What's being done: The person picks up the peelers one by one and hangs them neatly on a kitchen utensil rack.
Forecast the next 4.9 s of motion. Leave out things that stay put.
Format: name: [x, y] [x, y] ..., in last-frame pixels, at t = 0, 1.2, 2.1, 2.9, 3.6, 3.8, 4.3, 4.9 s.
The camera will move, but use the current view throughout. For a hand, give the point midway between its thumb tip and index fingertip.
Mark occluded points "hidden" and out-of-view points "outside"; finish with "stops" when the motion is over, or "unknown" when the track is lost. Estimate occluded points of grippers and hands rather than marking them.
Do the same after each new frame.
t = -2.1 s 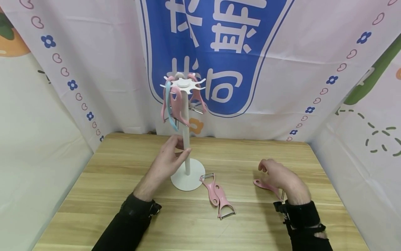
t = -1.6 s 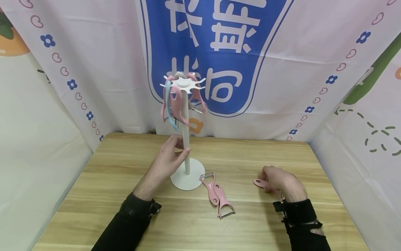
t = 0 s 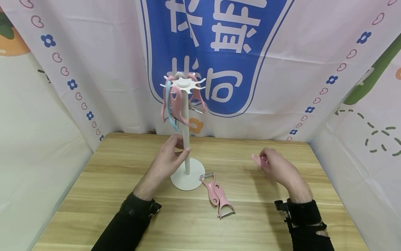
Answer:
pink Y-shaped peeler: [261, 162] [258, 144] [249, 141] [237, 126] [229, 111] [227, 106] [221, 97] [211, 91]
right hand: [252, 160] [252, 143] [243, 138] [231, 125] [223, 107] [220, 102] [214, 93] [205, 88]

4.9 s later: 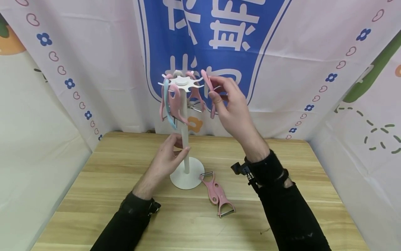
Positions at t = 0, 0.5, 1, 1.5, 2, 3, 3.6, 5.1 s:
pink Y-shaped peeler: [210, 89] [205, 91] [204, 93] [206, 97] stops
right hand: [204, 87] [199, 88] [198, 91] [205, 96] [215, 110] [215, 142] [212, 160] [213, 188]

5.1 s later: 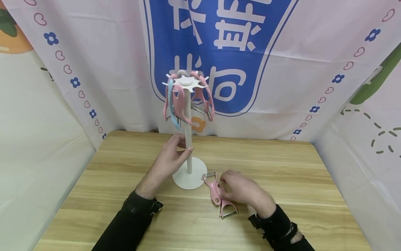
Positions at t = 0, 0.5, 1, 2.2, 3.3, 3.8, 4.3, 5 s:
pink Y-shaped peeler: [225, 200] [226, 195] [229, 192] [227, 161] [231, 147] [231, 132] [229, 120] [223, 109]
right hand: [215, 189] [217, 192] [220, 190] [220, 160] [224, 146] [225, 130] [223, 118] [218, 106]

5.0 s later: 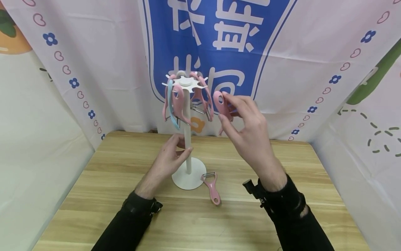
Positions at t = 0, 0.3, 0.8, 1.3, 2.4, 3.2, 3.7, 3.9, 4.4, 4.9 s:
pink Y-shaped peeler: [222, 109] [220, 106] [215, 101] [211, 101] [204, 104] stops
right hand: [217, 106] [214, 104] [210, 98] [205, 97] [204, 106] [214, 132] [212, 146] [209, 153] [207, 168] [207, 180]

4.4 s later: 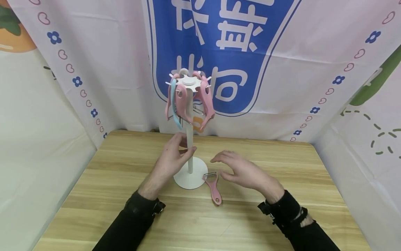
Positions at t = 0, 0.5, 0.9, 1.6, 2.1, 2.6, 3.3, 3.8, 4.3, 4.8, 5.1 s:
pink Y-shaped peeler: [214, 188] [214, 188] [214, 190] [214, 190] [216, 190] [215, 191] [213, 191] [209, 189] [210, 182] [211, 173] [213, 167]
right hand: [209, 168] [209, 180] [206, 187] [206, 193] [210, 191] [209, 191] [208, 191] [208, 188] [208, 182] [208, 173] [209, 168]

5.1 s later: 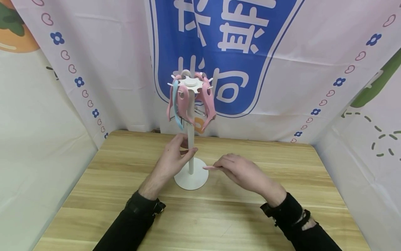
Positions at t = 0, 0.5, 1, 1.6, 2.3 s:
pink Y-shaped peeler: [214, 168] [217, 161] [218, 151] [217, 136] [205, 121]
right hand: [210, 169] [214, 162] [215, 154] [215, 140] [204, 124]

